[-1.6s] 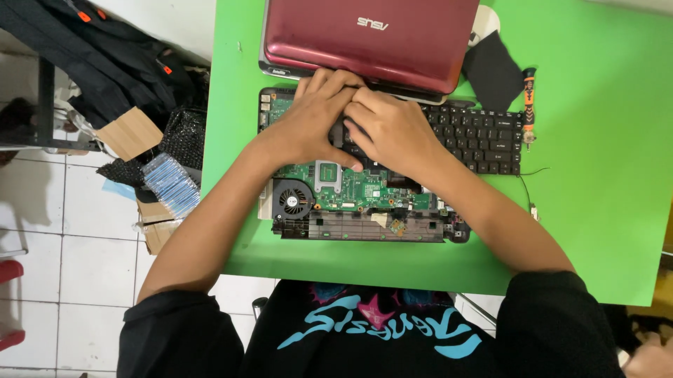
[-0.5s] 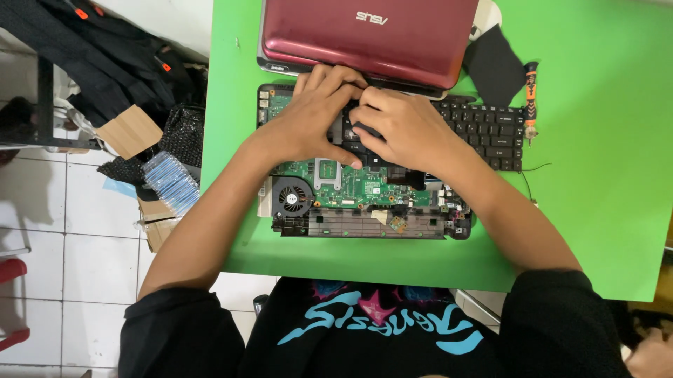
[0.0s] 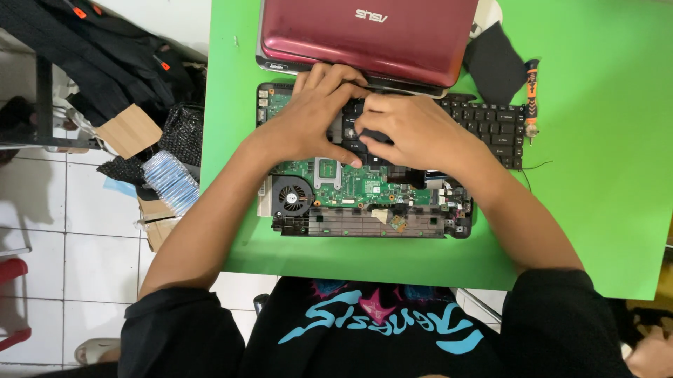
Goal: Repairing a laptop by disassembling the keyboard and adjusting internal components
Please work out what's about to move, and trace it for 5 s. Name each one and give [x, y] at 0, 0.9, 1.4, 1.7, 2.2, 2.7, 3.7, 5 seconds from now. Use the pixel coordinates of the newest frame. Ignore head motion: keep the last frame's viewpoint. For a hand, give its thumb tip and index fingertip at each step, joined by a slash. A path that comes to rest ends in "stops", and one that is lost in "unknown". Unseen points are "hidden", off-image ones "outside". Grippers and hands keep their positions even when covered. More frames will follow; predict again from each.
black laptop keyboard: [433, 132] [436, 133] [438, 133] [436, 133] [426, 132] stops
small wadded black cloth: [375, 136] [387, 136] [403, 126] [397, 129] [387, 128] [402, 125] [392, 135] [393, 135]
left hand: [362, 168]/[368, 99] [361, 172]/[365, 103] [361, 169]/[379, 102] [358, 171]/[372, 116] [357, 171]/[366, 98] [346, 166]/[364, 102] [360, 163]/[359, 110] [364, 162]/[370, 113]
right hand: [363, 139]/[362, 131] [378, 139]/[378, 132] [392, 134]/[394, 123] [388, 134]/[390, 124] [374, 130]/[376, 118] [390, 132]/[393, 125] [381, 145]/[382, 133] [380, 142]/[374, 134]

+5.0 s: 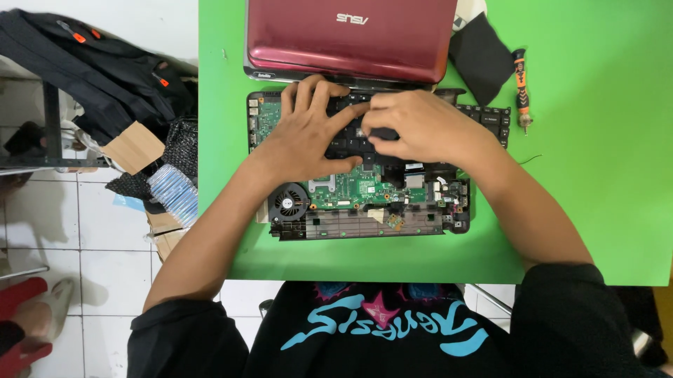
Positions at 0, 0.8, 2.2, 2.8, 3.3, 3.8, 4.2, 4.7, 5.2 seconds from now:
black laptop keyboard: [412, 130] [414, 132] [414, 131] [411, 131] [411, 129] [408, 130] [403, 129] [402, 124] [390, 129]
small wadded black cloth: [384, 133] [401, 133] [396, 135] [379, 136] [406, 131] [397, 130] [411, 116] [412, 117] [397, 130]
left hand: [357, 163]/[359, 114] [358, 163]/[365, 109] [361, 163]/[364, 121] [365, 167]/[363, 124] [365, 167]/[365, 121] [361, 168]/[368, 123] [358, 180]/[371, 116] [354, 169]/[367, 105] [364, 162]/[366, 112]
right hand: [372, 142]/[366, 134] [390, 141]/[387, 131] [385, 140]/[387, 134] [371, 136]/[380, 130] [397, 140]/[400, 129] [386, 138]/[391, 128] [399, 125]/[410, 113] [397, 125]/[410, 111] [387, 147]/[392, 120]

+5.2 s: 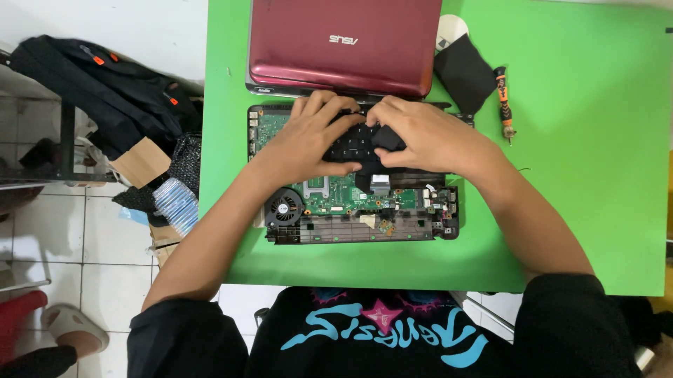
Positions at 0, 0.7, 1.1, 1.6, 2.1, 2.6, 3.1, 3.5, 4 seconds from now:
small wadded black cloth: [387, 139] [372, 147] [377, 142] [376, 143] [379, 141] [382, 136] [391, 134] [389, 140] [390, 148]
right hand: [378, 154]/[382, 130] [362, 148]/[366, 142] [368, 147]/[369, 137] [368, 144]/[369, 140] [372, 145]/[370, 142] [373, 143]/[374, 133] [372, 138]/[372, 130] [374, 141]/[374, 135] [375, 148]/[377, 143]

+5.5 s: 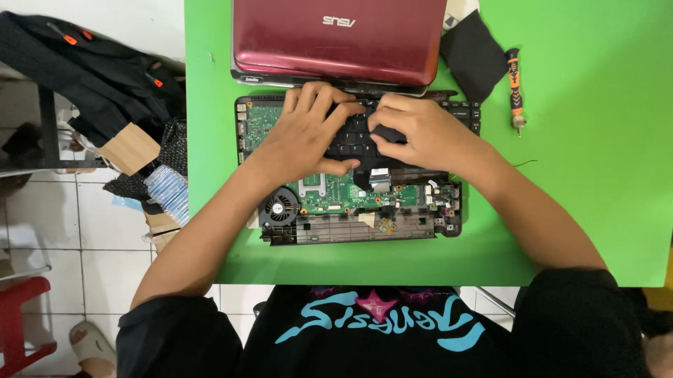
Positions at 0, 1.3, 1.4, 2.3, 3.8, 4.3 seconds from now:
black laptop keyboard: [386, 133] [387, 135] [385, 138] [365, 144] stops
small wadded black cloth: [389, 134] [410, 130] [410, 133] [387, 148] [383, 139] [395, 141]
left hand: [353, 166]/[353, 112] [355, 180]/[356, 117] [352, 182]/[358, 116] [366, 178]/[367, 125] stops
right hand: [374, 139]/[376, 130] [398, 140]/[405, 131] [400, 142]/[403, 133] [375, 153]/[378, 142] [371, 141]/[379, 134] [382, 149]/[389, 138]

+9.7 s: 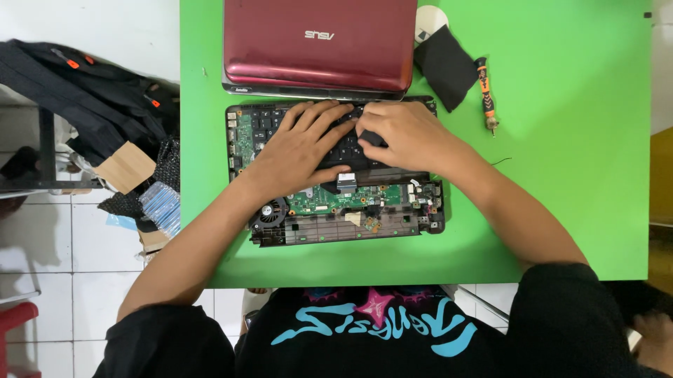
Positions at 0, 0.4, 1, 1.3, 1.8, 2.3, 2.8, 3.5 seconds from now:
right hand: [361, 143]/[365, 134] [366, 140]/[376, 130] [369, 141]/[374, 131] [370, 142]/[375, 132] [373, 145]/[375, 136] [372, 148]/[374, 136] [371, 142]/[376, 131] [377, 150]/[375, 140]

